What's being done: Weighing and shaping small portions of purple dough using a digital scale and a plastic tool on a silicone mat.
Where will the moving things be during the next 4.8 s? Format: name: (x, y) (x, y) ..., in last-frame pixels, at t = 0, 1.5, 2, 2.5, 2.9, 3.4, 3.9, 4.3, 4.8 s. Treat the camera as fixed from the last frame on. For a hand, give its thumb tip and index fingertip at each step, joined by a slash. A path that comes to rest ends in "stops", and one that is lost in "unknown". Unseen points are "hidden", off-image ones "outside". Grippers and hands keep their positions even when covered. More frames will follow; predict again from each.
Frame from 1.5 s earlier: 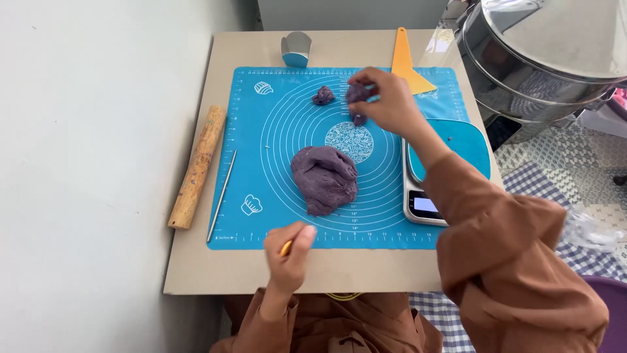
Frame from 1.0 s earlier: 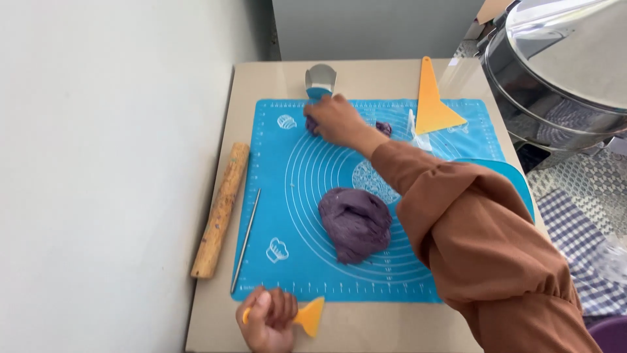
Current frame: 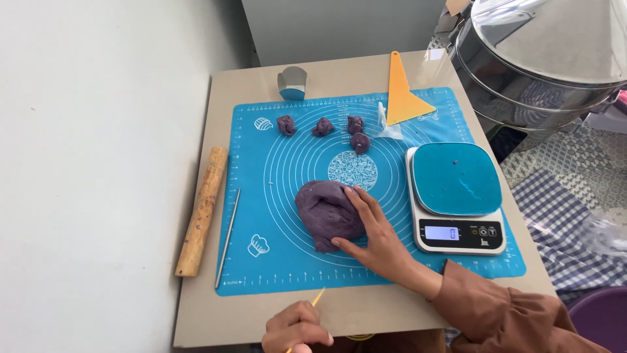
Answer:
large lump of purple dough: (328, 213) (328, 213) (328, 211) (330, 211) (335, 207) (345, 175) (335, 187) (356, 207) (339, 206)
small yellow plastic scraper: (312, 308) (337, 238) (300, 227) (297, 231) (295, 230) (261, 202) (294, 226) (299, 220) (284, 214)
left hand: (308, 337)/(334, 337) (310, 213)/(327, 248) (249, 204)/(264, 233) (245, 202)/(260, 231) (241, 203)/(256, 231) (288, 187)/(275, 174) (340, 206)/(315, 170) (344, 220)/(328, 181) (322, 211)/(313, 184)
right hand: (335, 241)/(346, 191) (345, 244)/(364, 196) (333, 218)/(344, 179) (332, 188)/(338, 183) (346, 181)/(346, 190) (378, 166)/(372, 169) (329, 185)/(352, 156) (417, 156)/(391, 177) (414, 162)/(389, 168)

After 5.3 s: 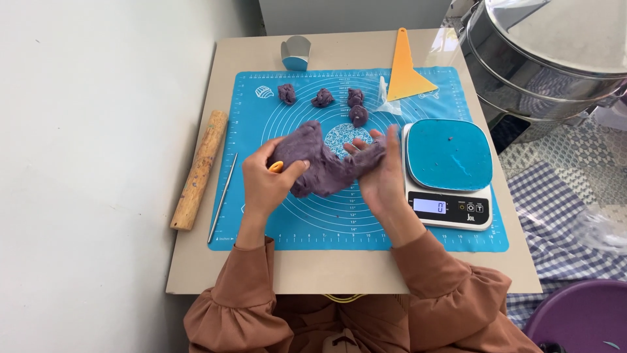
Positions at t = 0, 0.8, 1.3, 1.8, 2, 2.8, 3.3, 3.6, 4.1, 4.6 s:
large lump of purple dough: (318, 163) (319, 174) (304, 161) (320, 171) (323, 176) (318, 170) (315, 172) (313, 181) (319, 178) (322, 172)
small yellow plastic scraper: (276, 169) (259, 162) (272, 186) (279, 191) (283, 202) (273, 198) (265, 197) (262, 202) (254, 187) (301, 174)
left hand: (306, 164)/(297, 140) (284, 169)/(294, 163) (282, 159)/(284, 156) (303, 162)/(305, 154) (308, 166)/(308, 165) (304, 153)/(293, 174) (297, 147)/(281, 172) (297, 158)/(281, 180) (269, 132)/(275, 152) (257, 122)/(289, 153)
right hand: (387, 133)/(367, 135) (329, 198)/(318, 163) (330, 166)/(334, 141) (315, 194)/(326, 160) (318, 193)/(329, 165) (306, 191)/(321, 165) (316, 186)/(321, 179) (309, 197)/(329, 185) (330, 193)/(342, 175) (324, 209)/(342, 175)

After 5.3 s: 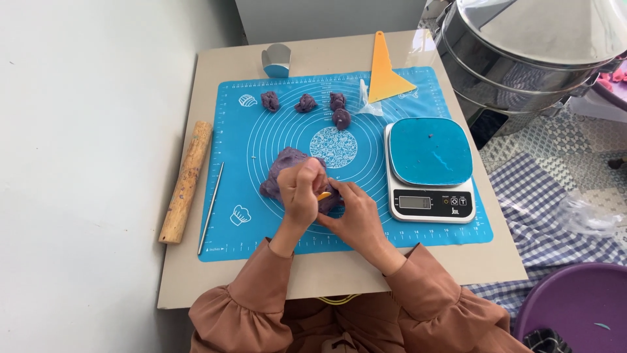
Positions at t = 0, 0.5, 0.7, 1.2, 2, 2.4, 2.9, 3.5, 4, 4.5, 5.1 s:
small yellow plastic scraper: (319, 194) (303, 194) (304, 196) (306, 196) (308, 194) (309, 190) (317, 191) (323, 190) (325, 190) (322, 195) (305, 197)
left hand: (310, 157)/(317, 191) (271, 162)/(288, 192) (275, 166)/(291, 195) (272, 171)/(289, 200) (280, 173)/(297, 199) (282, 164)/(293, 189) (300, 167)/(309, 193) (311, 169)/(318, 196) (315, 169)/(320, 195) (310, 174)/(316, 201) (276, 175)/(289, 203)
right hand: (313, 216)/(330, 181) (309, 213)/(330, 181) (312, 211)/(330, 184) (316, 206)/(330, 187) (316, 203)/(330, 185) (317, 201)/(328, 184) (317, 200)/(328, 186) (320, 205)/(330, 194) (319, 213)/(329, 200) (319, 222)/(325, 208) (319, 217)/(336, 189)

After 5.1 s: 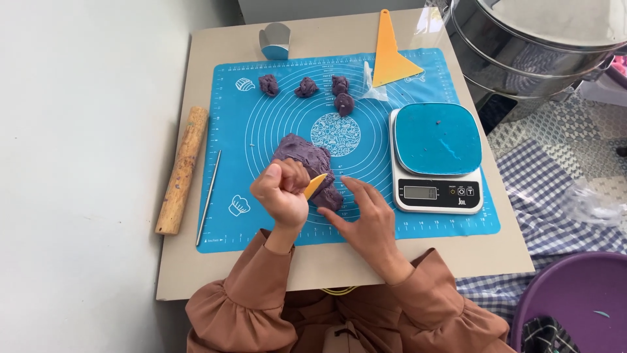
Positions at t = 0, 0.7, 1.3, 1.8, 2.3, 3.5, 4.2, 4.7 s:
small yellow plastic scraper: (308, 187) (314, 193) (315, 191) (315, 194) (319, 195) (331, 189) (332, 189) (328, 179)
small purple dough portion: (330, 199) (331, 200) (331, 200) (333, 201) (334, 201) (338, 201) (339, 201) (346, 207)
left hand: (276, 164)/(290, 193) (295, 163)/(304, 194) (293, 164)/(303, 195) (287, 165)/(300, 197) (300, 166)/(309, 198) (321, 158)/(323, 189) (322, 158)/(324, 188) (343, 162)/(338, 191)
right hand: (322, 208)/(340, 179) (323, 214)/(333, 194) (324, 213)/(335, 195) (324, 213)/(335, 196) (324, 213)/(335, 196) (323, 210)/(337, 195) (321, 208)/(337, 200) (324, 210)/(338, 203)

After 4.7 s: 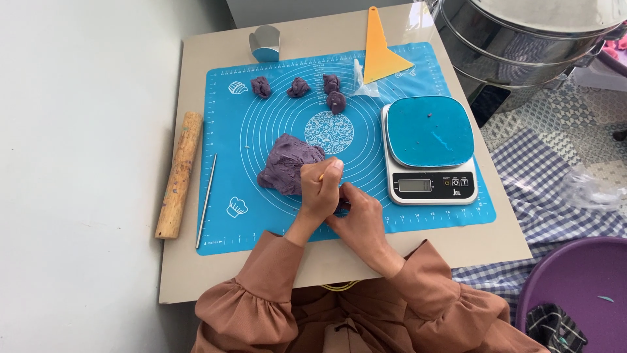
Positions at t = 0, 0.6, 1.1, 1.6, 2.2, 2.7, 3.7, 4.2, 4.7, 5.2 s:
small yellow plastic scraper: (322, 178) (329, 176) (319, 180) (309, 191) (295, 218) (295, 217) (324, 197) (322, 187) (340, 177) (334, 191)
small purple dough portion: (342, 205) (343, 206) (344, 207) (337, 203) (332, 209) (332, 209) (346, 202) (342, 207) (347, 217) (410, 144)
left hand: (335, 160)/(333, 190) (344, 158)/(339, 188) (329, 161)/(332, 191) (320, 170)/(322, 201) (285, 183)/(290, 214) (290, 188)/(295, 218) (307, 161)/(312, 193) (324, 164)/(330, 192) (350, 160)/(346, 188) (353, 174)/(340, 201)
right hand: (320, 209)/(334, 202) (323, 212)/(331, 199) (323, 212)/(336, 203) (328, 213)/(337, 203) (324, 217)/(325, 204) (322, 218)/(326, 207) (337, 208)/(344, 191) (328, 210)/(341, 200) (333, 212)/(341, 197) (396, 158)/(413, 132)

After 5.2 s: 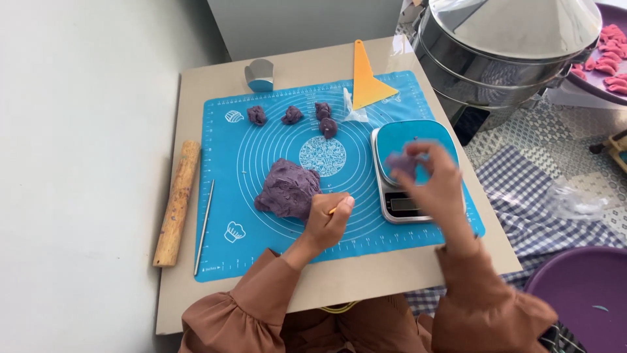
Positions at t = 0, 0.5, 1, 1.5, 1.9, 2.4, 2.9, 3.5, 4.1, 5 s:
small yellow plastic scraper: (332, 211) (321, 206) (317, 205) (325, 208) (315, 211) (330, 223) (336, 215) (333, 209) (321, 210) (318, 208)
small purple dough portion: (402, 164) (419, 143) (419, 143) (420, 144) (345, 217) (350, 219) (351, 219) (353, 219) (349, 220) (356, 203)
left hand: (350, 193)/(338, 220) (338, 189)/(333, 218) (330, 188)/(334, 217) (324, 186)/(326, 217) (293, 190)/(298, 203) (342, 211)/(335, 227) (358, 210)/(348, 221) (348, 198)/(344, 216) (335, 196)/(334, 214) (332, 192)/(331, 212)
right hand: (390, 177)/(404, 152) (431, 131)/(441, 123) (440, 132)/(441, 132) (414, 153)/(424, 132) (356, 222)/(337, 210) (350, 230)/(334, 215) (348, 230)/(339, 219) (355, 227)/(341, 217) (356, 225)/(342, 217) (362, 207)/(350, 199)

